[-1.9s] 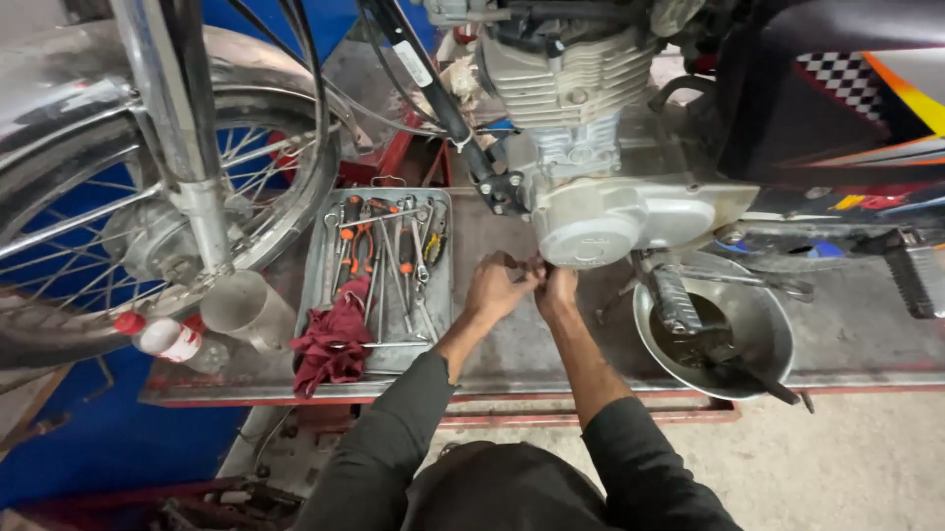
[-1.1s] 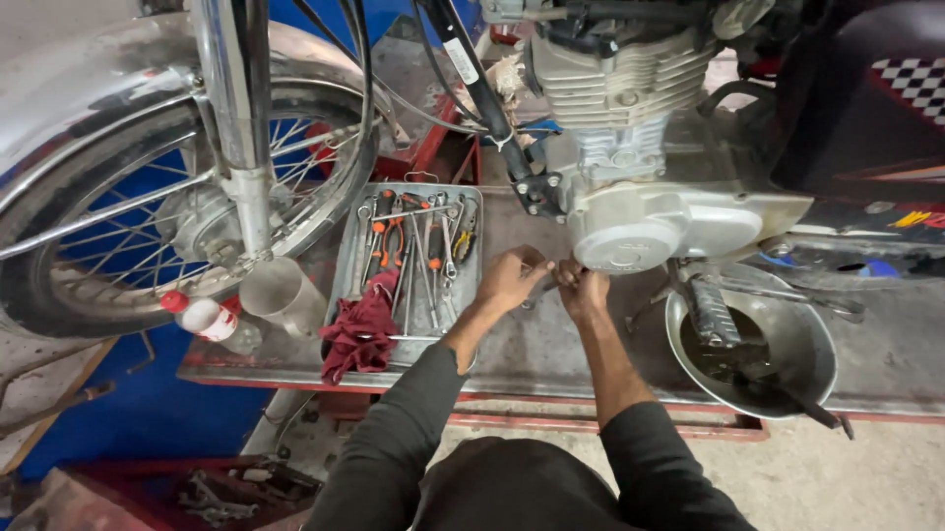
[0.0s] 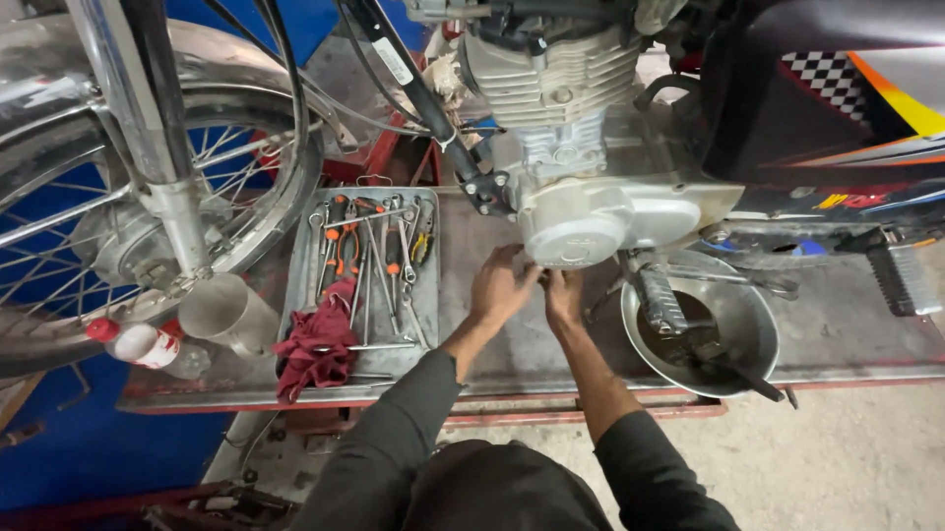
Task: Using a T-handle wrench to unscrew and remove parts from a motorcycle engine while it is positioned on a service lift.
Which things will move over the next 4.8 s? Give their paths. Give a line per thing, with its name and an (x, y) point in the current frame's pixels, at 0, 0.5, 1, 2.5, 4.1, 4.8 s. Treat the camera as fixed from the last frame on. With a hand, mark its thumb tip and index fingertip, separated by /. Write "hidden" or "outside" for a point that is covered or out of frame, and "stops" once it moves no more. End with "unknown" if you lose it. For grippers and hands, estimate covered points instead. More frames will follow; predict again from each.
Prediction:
long steel ring spanner: (537, 273) (503, 294) hidden (563, 300) hidden (490, 305)
left hand: (536, 263)/(519, 246) (561, 260)/(549, 261) (560, 260)/(542, 264) (563, 257)/(545, 250) (579, 256)/(566, 262) (547, 268)/(536, 258)
right hand: (549, 255)/(544, 246) (509, 300)/(516, 293) (412, 294)/(424, 294) (577, 268)/(573, 279) (574, 256)/(563, 245) (531, 271)/(534, 271)

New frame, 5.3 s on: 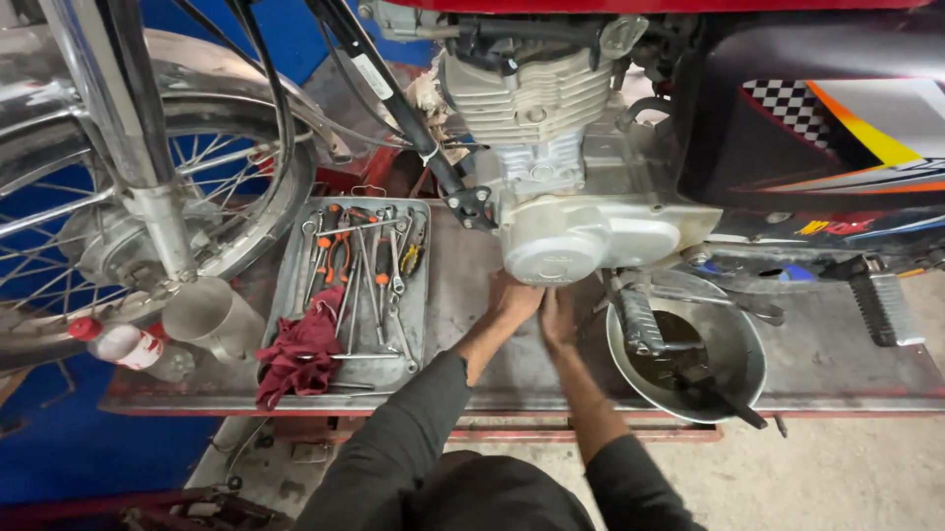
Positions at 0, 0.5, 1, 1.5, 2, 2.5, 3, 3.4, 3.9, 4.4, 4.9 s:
translucent plastic measuring jug: (211, 319) (211, 319) (211, 319) (211, 319) (211, 319) (211, 319) (211, 319) (211, 319) (211, 319) (189, 343) (370, 272)
long steel ring spanner: hidden hidden hidden hidden hidden hidden (532, 310) (399, 328) (367, 346) stops
short steel spanner: hidden hidden hidden hidden hidden hidden (517, 314) (392, 308) hidden hidden hidden
left hand: (545, 275)/(529, 273) (548, 277)/(529, 271) (560, 262)/(544, 264) (558, 260)/(565, 265) (570, 256)/(570, 258) (564, 253)/(566, 256) (516, 282)/(516, 289) (396, 323)/(392, 325) (248, 358)/(219, 371) (208, 394)/(203, 386) (372, 327)/(365, 319)
right hand: (555, 279)/(542, 291) (555, 284)/(541, 292) (553, 286)/(538, 299) (561, 288)/(547, 301) (655, 331)/(642, 341) (542, 298)/(535, 304) (531, 308)/(534, 305) (409, 316)/(410, 314) (264, 335)/(266, 331) (209, 387)/(210, 375) (372, 327)/(371, 313)

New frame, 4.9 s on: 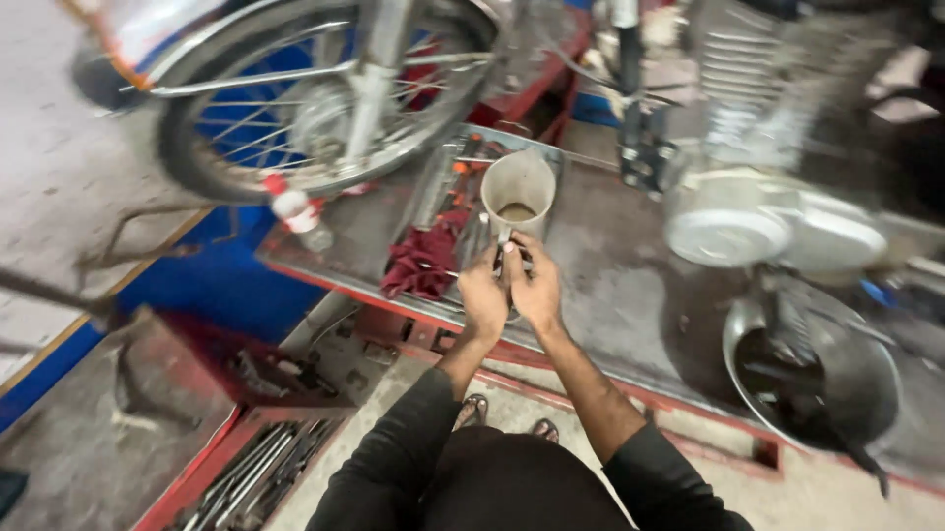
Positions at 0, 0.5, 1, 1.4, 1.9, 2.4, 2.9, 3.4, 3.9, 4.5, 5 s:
translucent plastic measuring jug: (518, 195) (640, 244) (656, 260) (654, 253) (649, 260) (656, 278) (654, 278) (656, 276) (648, 275) (659, 256) (661, 256)
left hand: (512, 245)/(504, 237) (623, 281)/(616, 274) (633, 285)/(626, 274) (629, 284)/(624, 274) (626, 287)/(619, 281) (630, 310)/(620, 300) (625, 306)/(620, 300) (620, 308)/(620, 300) (610, 305)/(613, 300) (628, 283)/(626, 273) (635, 276)/(635, 267)
right hand: (510, 245)/(509, 233) (629, 278)/(625, 271) (638, 283)/(637, 276) (635, 279)/(632, 274) (629, 284)/(627, 279) (630, 306)/(630, 299) (627, 306)/(627, 299) (626, 304)/(627, 298) (616, 302)/(615, 300) (634, 276)/(635, 273) (644, 272)/(644, 270)

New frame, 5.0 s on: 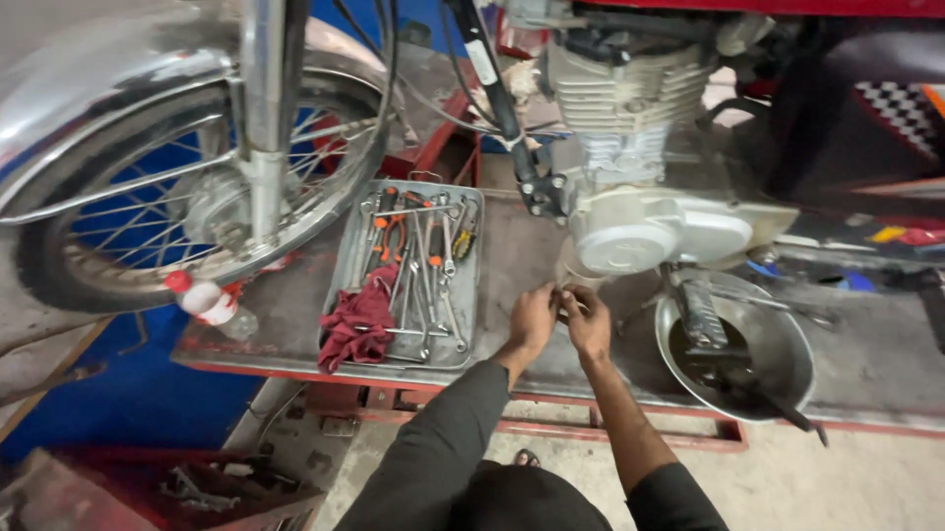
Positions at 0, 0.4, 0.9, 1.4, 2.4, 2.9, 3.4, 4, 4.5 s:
translucent plastic measuring jug: (579, 273) (571, 289) (566, 300) (570, 295) stops
left hand: (560, 297)/(558, 288) (558, 284)/(558, 288) (547, 295)/(545, 289) (548, 289)/(547, 279) (549, 286)/(548, 275) (552, 293)/(546, 265) (552, 287)/(541, 260) (548, 283)/(536, 263) (557, 287)/(548, 265)
right hand: (566, 292)/(567, 289) (606, 266)/(598, 262) (603, 257)/(598, 250) (606, 263)/(604, 260) (610, 266)/(607, 267) stops

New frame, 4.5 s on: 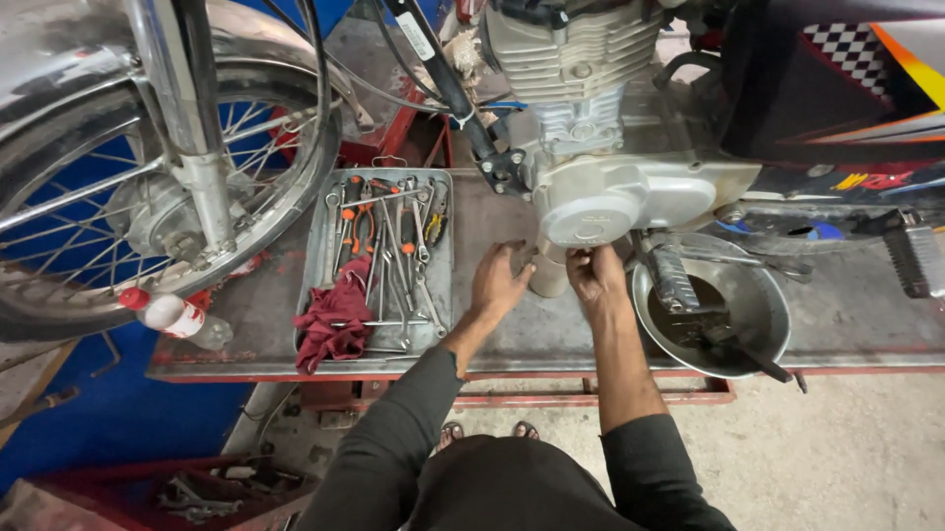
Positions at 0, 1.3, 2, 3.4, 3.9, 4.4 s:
left hand: (532, 265)/(521, 244) (532, 274)/(525, 249) (534, 273)/(525, 250) (539, 273)/(531, 239) (548, 274)/(540, 242) (535, 265)/(532, 249)

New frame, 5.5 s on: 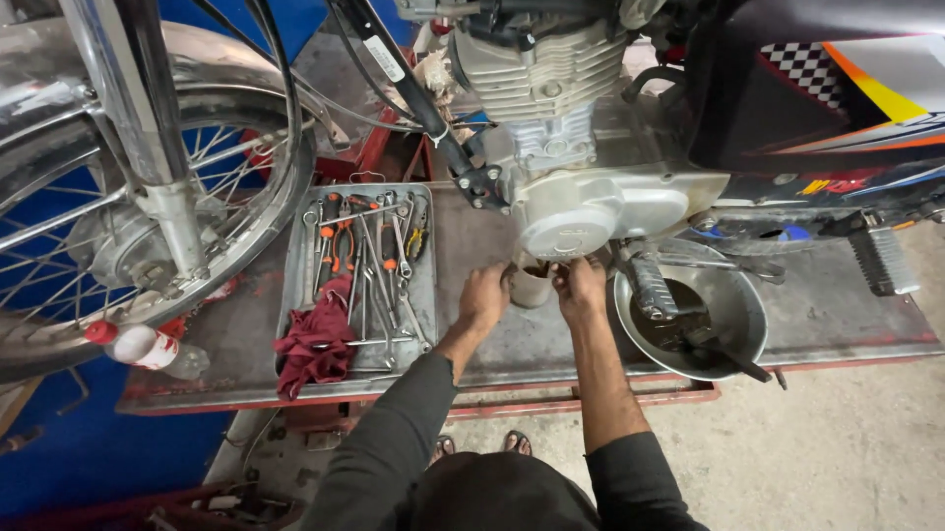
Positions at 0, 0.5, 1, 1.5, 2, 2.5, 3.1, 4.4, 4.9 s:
round metal drain plug cap: (555, 270) (565, 271) hidden hidden hidden (567, 267) (658, 338) (683, 301) (683, 301)
left hand: (510, 279)/(510, 268) (511, 276)/(510, 271) (519, 278)/(507, 258) (527, 279)/(522, 262) (525, 278)/(521, 264) (535, 286)/(532, 275) (618, 340)/(618, 330) (534, 265)/(530, 264) (536, 264)/(531, 262)
right hand: (568, 252)/(566, 251) (562, 253)/(568, 256) (559, 260)/(567, 266) (546, 262)/(562, 270) (544, 262)/(558, 268) (563, 269)/(575, 269) (647, 335)/(660, 346) (562, 256)/(574, 249) (563, 251)/(573, 248)

